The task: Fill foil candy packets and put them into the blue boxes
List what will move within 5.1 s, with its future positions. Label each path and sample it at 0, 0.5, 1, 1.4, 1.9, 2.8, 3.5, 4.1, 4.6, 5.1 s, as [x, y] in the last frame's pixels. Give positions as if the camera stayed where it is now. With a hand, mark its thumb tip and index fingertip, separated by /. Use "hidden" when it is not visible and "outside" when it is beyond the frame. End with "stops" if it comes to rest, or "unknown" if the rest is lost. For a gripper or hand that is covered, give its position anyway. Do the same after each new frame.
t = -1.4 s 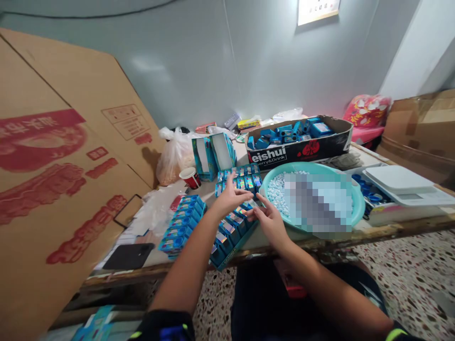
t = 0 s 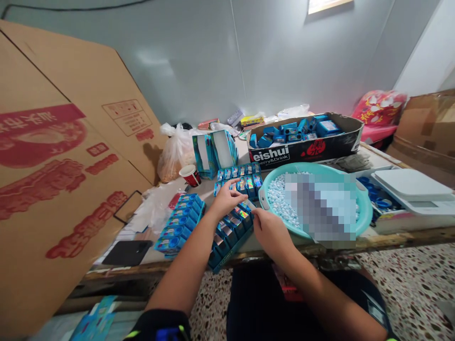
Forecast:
display tray of blue boxes: [231, 232] [231, 232] [231, 232] [231, 232] [231, 232] [227, 235] [207, 234] [231, 174] [236, 173] [236, 173]
holographic sticker strip: hidden hidden hidden hidden hidden [139, 244] hidden hidden [212, 224] [215, 254]
left hand: [249, 197]/[241, 180] [252, 200]/[245, 184] [252, 199]/[245, 185] [252, 203]/[246, 189] [254, 211]/[249, 196] [174, 244]/[158, 245] unknown
right hand: [257, 217]/[249, 218] [260, 224]/[249, 220] [256, 225]/[251, 207] [259, 234]/[252, 213] [260, 241]/[256, 220] [254, 212]/[250, 206] [239, 224]/[246, 201] [253, 161]/[256, 163] [230, 204]/[217, 205] [223, 250]/[216, 243]

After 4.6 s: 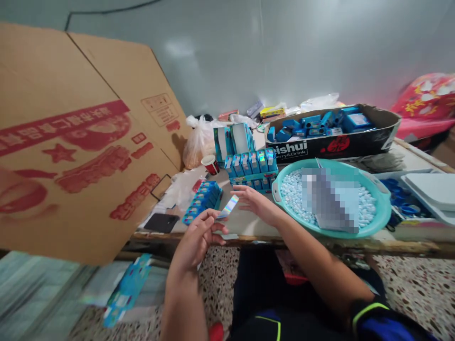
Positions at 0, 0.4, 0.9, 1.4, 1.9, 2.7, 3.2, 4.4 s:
display tray of blue boxes: [203, 203] [203, 203] [203, 203] [225, 198] [224, 191] [227, 201] [226, 196] [227, 204]
holographic sticker strip: [229, 207] [230, 230] [241, 208] [261, 198] [265, 196] [254, 198] [246, 212] [242, 205]
left hand: [218, 216]/[217, 217] [227, 236]/[220, 243] [184, 218]/[175, 219] [225, 220]/[224, 219] [246, 205]/[239, 189] [239, 218]/[241, 201] [247, 208]/[249, 209] [239, 227]/[232, 219]
right hand: [244, 191]/[233, 191] [237, 227]/[231, 222] [243, 208]/[242, 208] [261, 198]/[261, 193] [267, 195]/[266, 191] [256, 187]/[253, 183] [242, 202]/[233, 187] [248, 200]/[246, 194]

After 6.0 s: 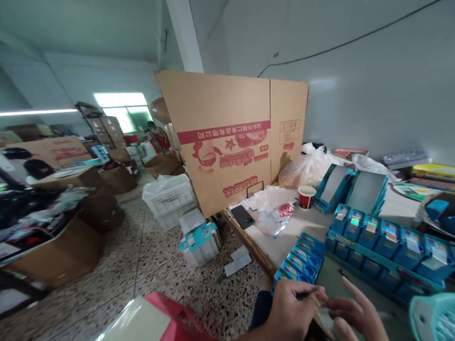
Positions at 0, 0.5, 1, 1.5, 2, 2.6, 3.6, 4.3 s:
display tray of blue boxes: [300, 267] [300, 267] [300, 267] [300, 267] [311, 265] [328, 261] stops
left hand: [329, 294]/[330, 300] [316, 285]/[316, 286] [303, 270]/[303, 275] [300, 269]/[289, 245] unknown

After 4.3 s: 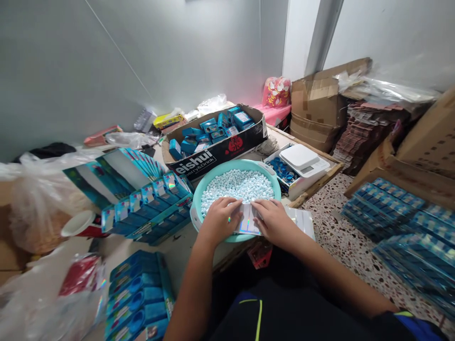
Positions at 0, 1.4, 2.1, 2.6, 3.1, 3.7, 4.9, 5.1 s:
holographic sticker sheet: [270, 221] [269, 223] [269, 223] [279, 228] [280, 227] [273, 224] stops
left hand: [240, 212]/[244, 202] [238, 211]/[242, 209] [233, 208]/[236, 214] [239, 215]/[245, 210] [244, 219]/[243, 212] [241, 218]/[242, 213] [238, 220]/[235, 214] [236, 219]/[233, 211]
right hand: [256, 219]/[249, 205] [246, 207]/[244, 212] [244, 208]/[243, 211] [246, 213]/[245, 218] [247, 214]/[246, 218] [245, 211]/[245, 215] [246, 215]/[240, 214] [245, 215]/[240, 216]

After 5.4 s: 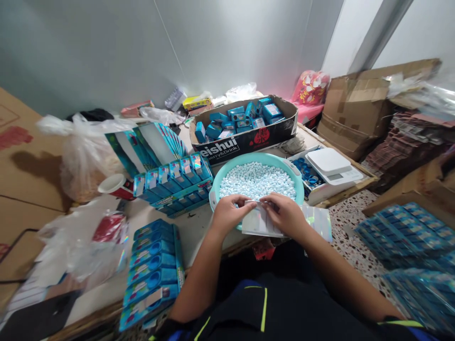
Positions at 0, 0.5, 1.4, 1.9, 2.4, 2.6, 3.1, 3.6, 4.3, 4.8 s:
holographic sticker sheet: [286, 222] [285, 222] [286, 220] [286, 220] [286, 220] [283, 217] [294, 225] [296, 231] [299, 235] [291, 239]
left hand: [256, 204]/[251, 203] [255, 202]/[248, 208] [252, 205]/[250, 198] [250, 207]/[254, 201] [253, 210]/[253, 203] [253, 210]/[253, 204] [252, 226]/[257, 228] [255, 232]/[255, 233] [246, 225]/[258, 221] [240, 236]/[249, 231]
right hand: [264, 205]/[259, 204] [264, 204]/[261, 206] [263, 203]/[260, 207] [264, 203]/[260, 206] [264, 203]/[260, 206] [268, 206]/[261, 207] [267, 223]/[262, 227] [265, 227]/[261, 237] [264, 221]/[261, 227] [254, 232]/[253, 241]

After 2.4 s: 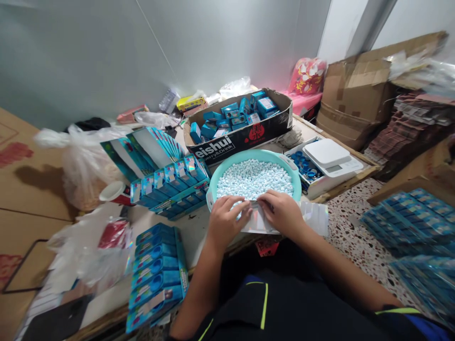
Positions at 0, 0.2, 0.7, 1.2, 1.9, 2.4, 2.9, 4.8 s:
holographic sticker sheet: [283, 218] [280, 215] [289, 224] [291, 230] [295, 233] [287, 238] [262, 271] [242, 215]
red paper cup: [117, 193] [117, 193] [117, 193] [117, 193] [117, 193] [117, 193] [117, 193] [115, 204]
left hand: [249, 209]/[250, 203] [249, 210]/[249, 204] [247, 227]/[251, 229] [250, 233]/[250, 234] [242, 226]/[253, 221] [236, 238]/[244, 232] [215, 293]/[221, 284] [123, 201]/[88, 200]
right hand: [260, 202]/[257, 205] [263, 205]/[257, 207] [261, 224]/[256, 228] [259, 228]/[256, 238] [259, 221]/[257, 227] [250, 233]/[250, 242] [224, 272]/[227, 283] [242, 238]/[239, 228]

